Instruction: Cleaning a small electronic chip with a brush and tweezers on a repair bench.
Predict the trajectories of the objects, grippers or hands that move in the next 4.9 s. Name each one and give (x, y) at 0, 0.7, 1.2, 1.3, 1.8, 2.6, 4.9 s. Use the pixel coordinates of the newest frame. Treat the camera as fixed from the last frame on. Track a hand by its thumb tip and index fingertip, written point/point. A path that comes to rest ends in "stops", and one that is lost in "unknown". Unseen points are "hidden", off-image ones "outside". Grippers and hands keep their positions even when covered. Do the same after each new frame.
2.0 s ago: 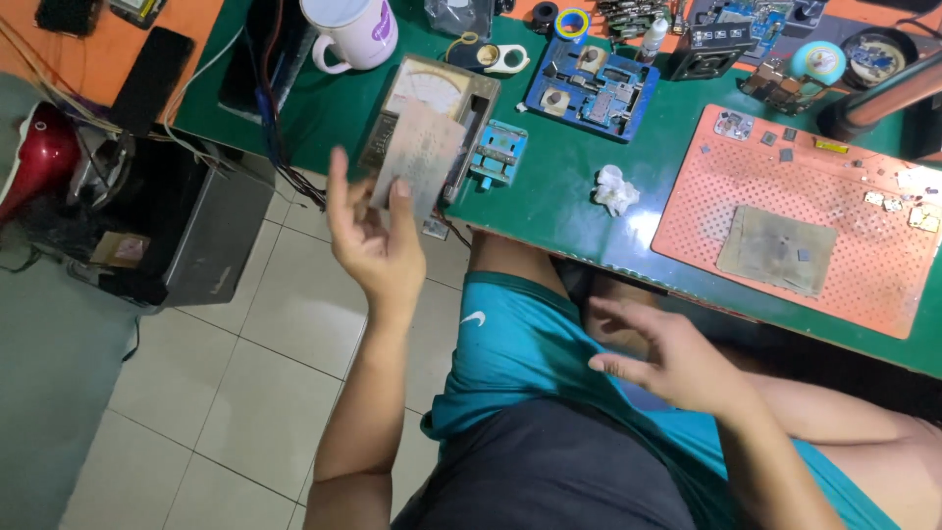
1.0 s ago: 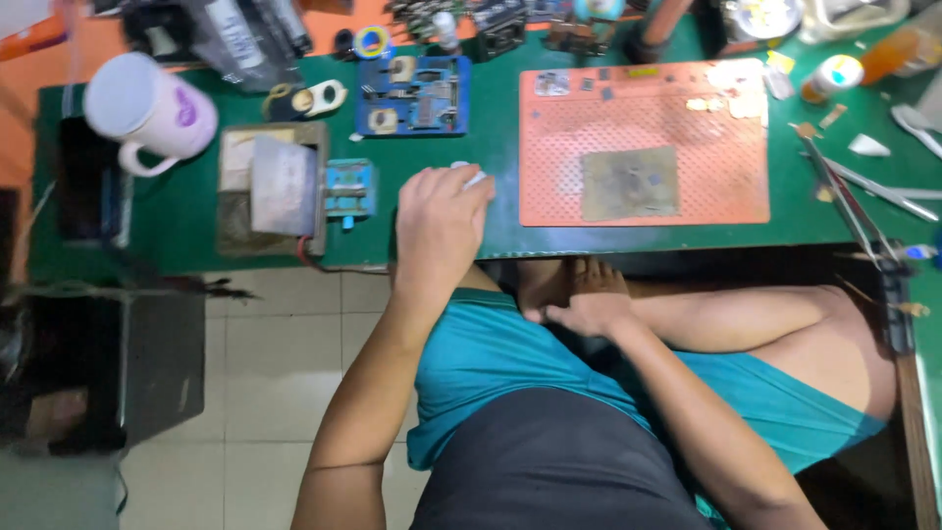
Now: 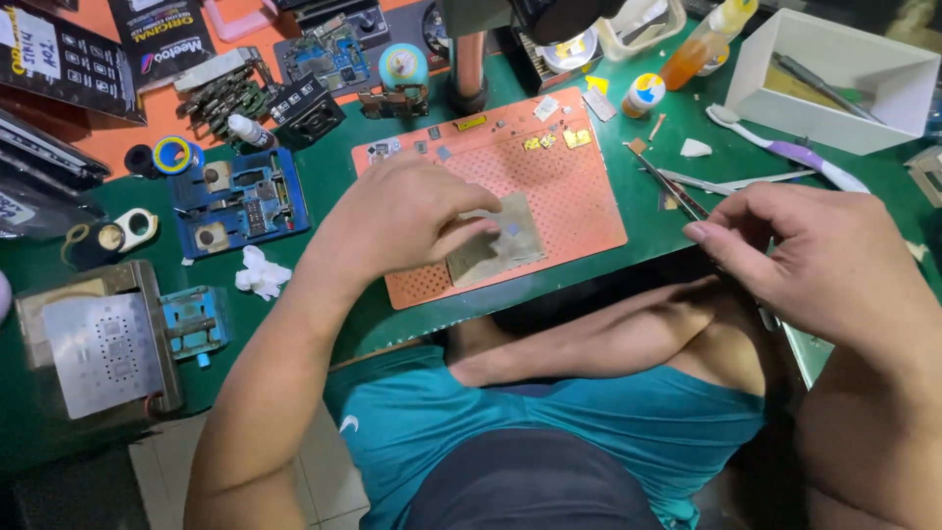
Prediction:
metal tweezers: (677, 193) (686, 203) (684, 200) (678, 198) (690, 201) (671, 185) (733, 123)
left hand: (490, 229)/(493, 208) (503, 222)/(492, 221) (495, 222)/(481, 215) (496, 220)/(482, 217) (496, 228)/(491, 218) (509, 216)/(492, 212) (451, 185)/(426, 199)
right hand: (700, 231)/(716, 236) (696, 233)/(714, 218) (695, 229)/(713, 218) (691, 226)/(709, 216) (692, 226)/(716, 215) (694, 200)/(734, 227) unknown

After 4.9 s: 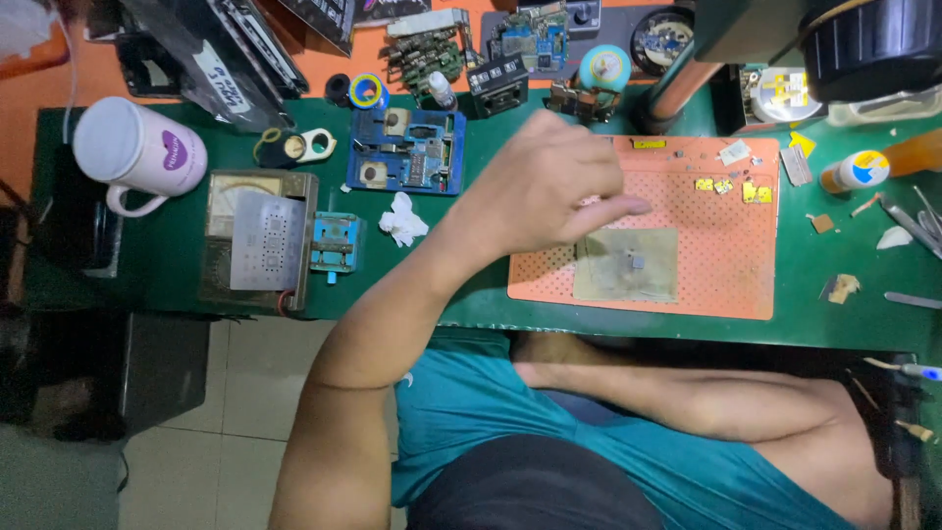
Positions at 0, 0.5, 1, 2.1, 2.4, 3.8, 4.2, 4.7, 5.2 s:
folding magnifier loupe: (294, 146) (294, 146) (320, 137) (683, 295) (686, 301) stops
left hand: (637, 202)/(598, 206) (306, 157)/(311, 115) (337, 153)/(309, 125) (633, 255)/(655, 221) (631, 257)/(658, 214) (638, 260)/(667, 199) stops

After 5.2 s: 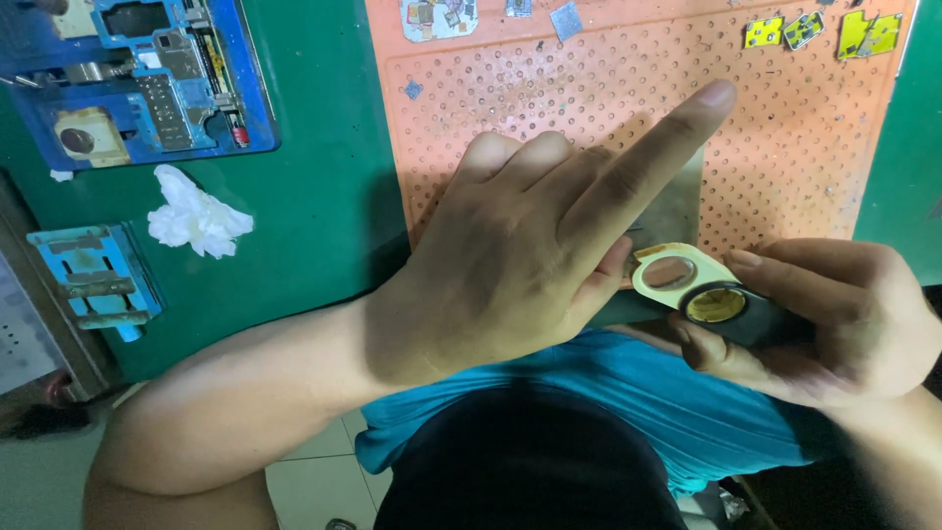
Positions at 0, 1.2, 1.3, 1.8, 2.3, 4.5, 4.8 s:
folding magnifier loupe: (711, 299) (731, 321) (787, 322) outside outside stops
left hand: (620, 209)/(692, 125) (647, 237)/(712, 165) (666, 250)/(663, 233) (713, 337)/(578, 323) unknown
right hand: (680, 340)/(728, 259) (724, 374)/(748, 291) (803, 379)/(823, 301) outside (760, 415)/(829, 416) outside outside

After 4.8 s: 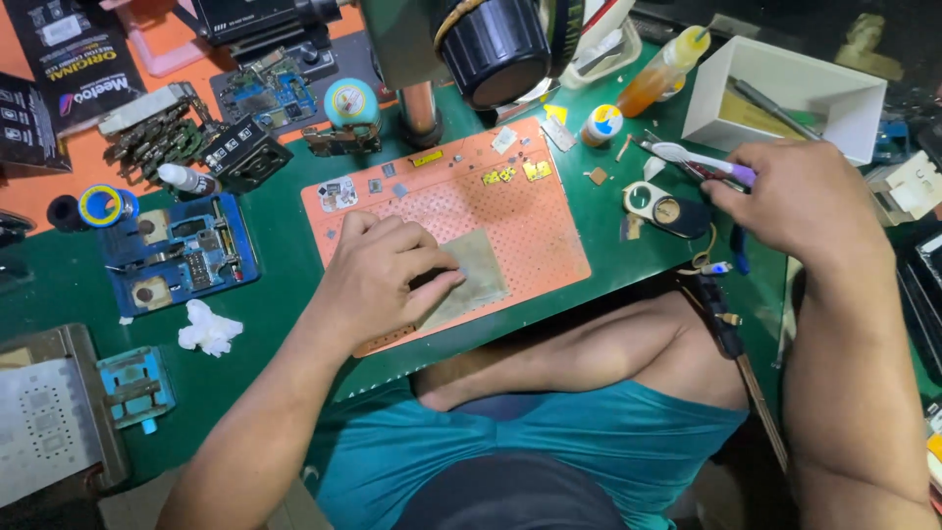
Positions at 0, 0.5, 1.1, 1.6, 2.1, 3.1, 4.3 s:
metal tweezers: (698, 169) (572, 240) (436, 317) (357, 300) (350, 297) (397, 298) (424, 321)
purple and white toothbrush: (721, 166) (772, 166) (859, 183) (717, 5) (717, 15) hidden (474, 320)
left hand: (463, 275)/(451, 271) (463, 283)/(458, 281) (417, 353)/(442, 337) (371, 325)/(342, 322) (364, 315)/(328, 297) (407, 323)/(373, 313) (417, 326)/(402, 326)
right hand: (712, 190)/(731, 173) (767, 180)/(768, 158) (855, 213)/(829, 192) (717, 14)/(748, 33) (720, 24)/(744, 38) (810, 213)/(793, 195) (520, 368)/(500, 330)

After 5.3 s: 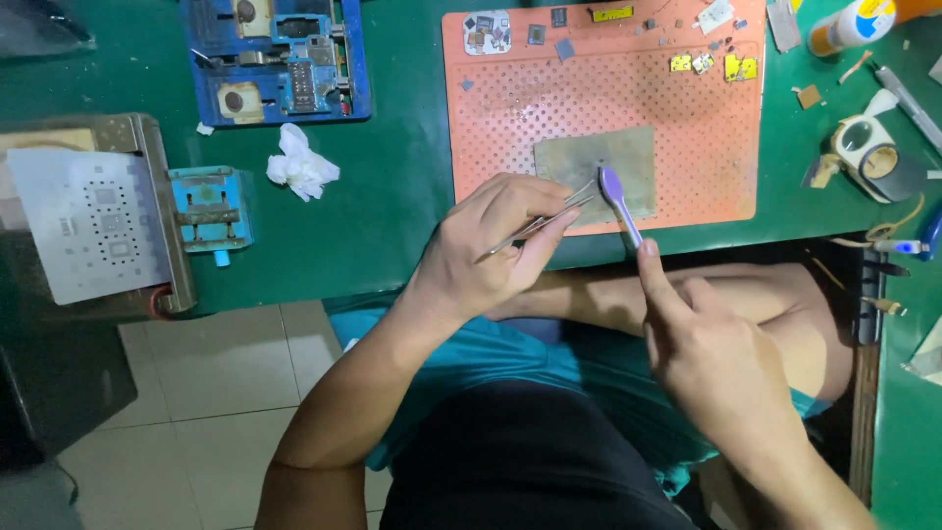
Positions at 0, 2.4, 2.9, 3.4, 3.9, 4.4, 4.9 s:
metal tweezers: (536, 222) (538, 217) (539, 215) (537, 219) (532, 225) (518, 234) (509, 239)
left hand: (574, 216)/(558, 208) (568, 214)/(557, 206) (571, 209)/(556, 201) (573, 214)/(558, 203) (561, 224)/(546, 211) (550, 221)/(537, 217) (548, 225)/(536, 224)

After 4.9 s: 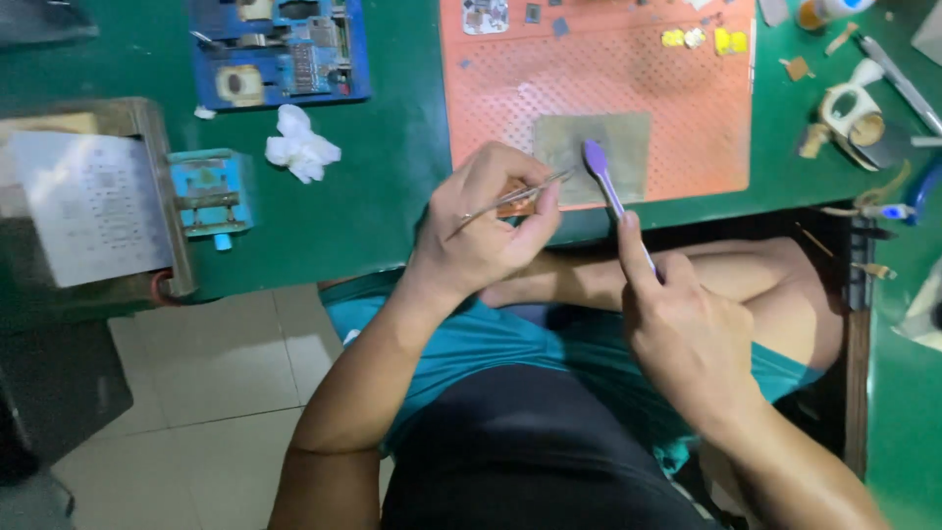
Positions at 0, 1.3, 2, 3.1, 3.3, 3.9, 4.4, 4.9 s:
metal tweezers: (509, 202) (546, 172) (545, 184) (529, 205) stops
purple and white toothbrush: (617, 203) (657, 185) (657, 183) (616, 187) (627, 208) (619, 182) stops
left hand: (548, 187)/(536, 185) (579, 165)/(562, 141) (577, 174)/(557, 173) (566, 188)/(544, 181) (565, 190)/(544, 185) stops
right hand: (634, 288)/(629, 217) (668, 252)/(660, 199) (677, 252)/(666, 201) (651, 280)/(634, 201) (668, 296)/(640, 215) (664, 284)/(645, 205) (660, 283)/(640, 206) (658, 283)/(635, 205)

